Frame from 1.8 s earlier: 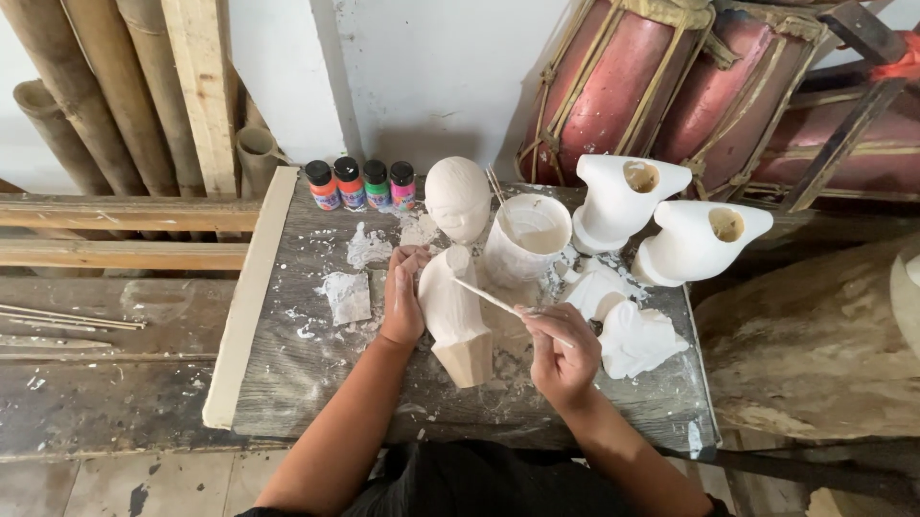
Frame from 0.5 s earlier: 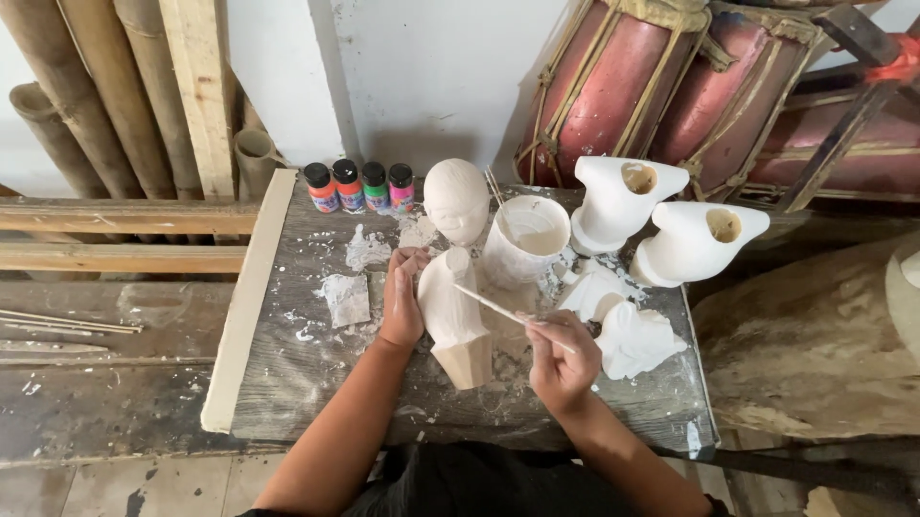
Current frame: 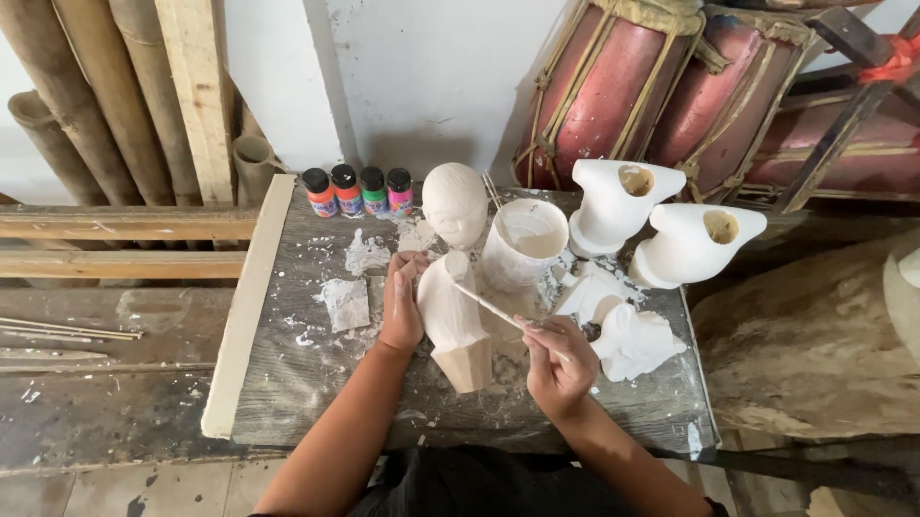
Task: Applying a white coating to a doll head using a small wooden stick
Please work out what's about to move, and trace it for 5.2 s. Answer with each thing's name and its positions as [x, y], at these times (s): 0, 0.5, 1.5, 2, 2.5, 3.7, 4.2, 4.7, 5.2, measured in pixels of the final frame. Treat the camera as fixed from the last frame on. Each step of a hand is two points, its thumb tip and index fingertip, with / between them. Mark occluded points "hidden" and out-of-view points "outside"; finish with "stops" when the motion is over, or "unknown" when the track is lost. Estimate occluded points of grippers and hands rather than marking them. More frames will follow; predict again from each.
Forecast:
right hand: [523, 331]/[522, 331] [538, 326]/[535, 327] [542, 332]/[537, 327] [525, 328]/[522, 329] [534, 330]/[530, 329] [536, 333]/[530, 330] [533, 328]/[531, 327] [540, 325]/[536, 324] [543, 323]/[539, 321]

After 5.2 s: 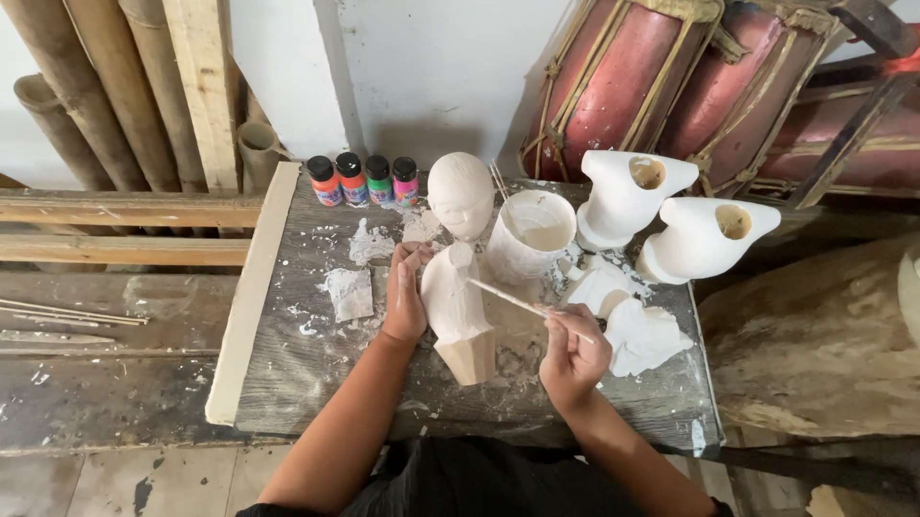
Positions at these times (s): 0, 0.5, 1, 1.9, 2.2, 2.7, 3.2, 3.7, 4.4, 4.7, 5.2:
thin white-coated wooden stick: [526, 306] [540, 310] [543, 302] [548, 298] [590, 225] [577, 221] [565, 217] [553, 213] [545, 226] [589, 207] [560, 251]
right hand: [548, 317]/[544, 315] [563, 326]/[561, 325] [571, 319]/[565, 314] [573, 314]/[571, 304] [623, 231]/[628, 228] [544, 212]/[553, 232] [541, 221]/[553, 240] [542, 217]/[543, 227] [534, 228]/[527, 234] [625, 184]/[620, 179] [579, 256]/[564, 249]

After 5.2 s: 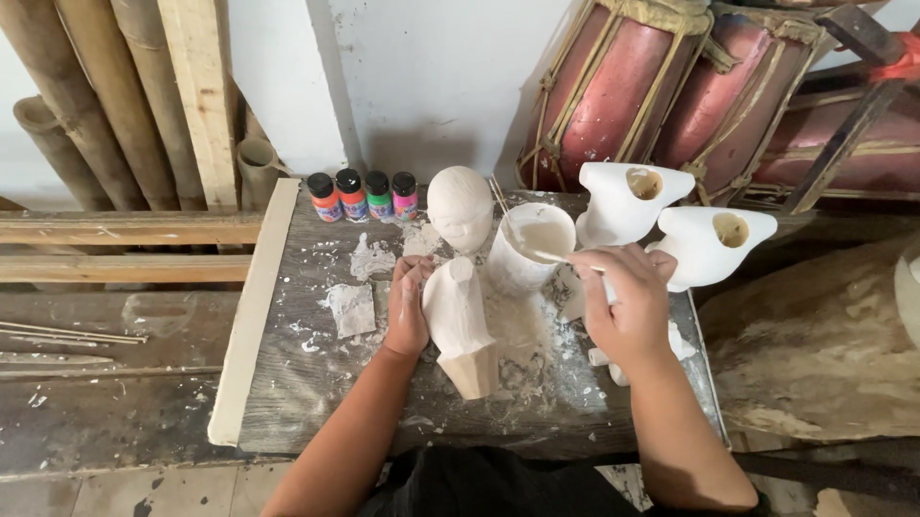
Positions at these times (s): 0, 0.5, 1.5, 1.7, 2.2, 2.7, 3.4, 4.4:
thin white-coated wooden stick: [563, 260] [558, 266] [581, 246] [582, 249] [580, 258] [586, 253] [583, 265] [529, 304]
right hand: [582, 265]/[568, 259] [583, 273]/[562, 267] [610, 261]/[600, 256] [612, 261]/[604, 257] [597, 261]/[595, 256] [611, 278]/[599, 269] [628, 283]/[621, 277] [568, 305]/[549, 299]

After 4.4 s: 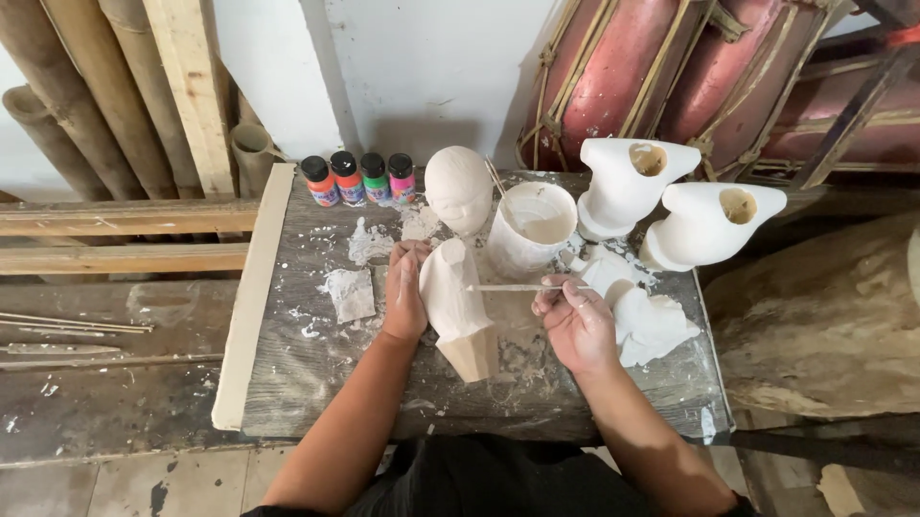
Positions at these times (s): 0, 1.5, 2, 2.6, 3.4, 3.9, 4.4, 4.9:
thin white-coated wooden stick: [528, 287] [539, 296] [540, 298] [548, 301] [542, 305] [539, 311] [526, 319] [533, 307]
right hand: [567, 287]/[548, 281] [577, 286]/[565, 290] [575, 288]/[561, 292] [577, 299]/[562, 301] [564, 305]/[549, 306] [565, 306]/[549, 309] [542, 313]/[530, 318] [551, 303]/[537, 308]

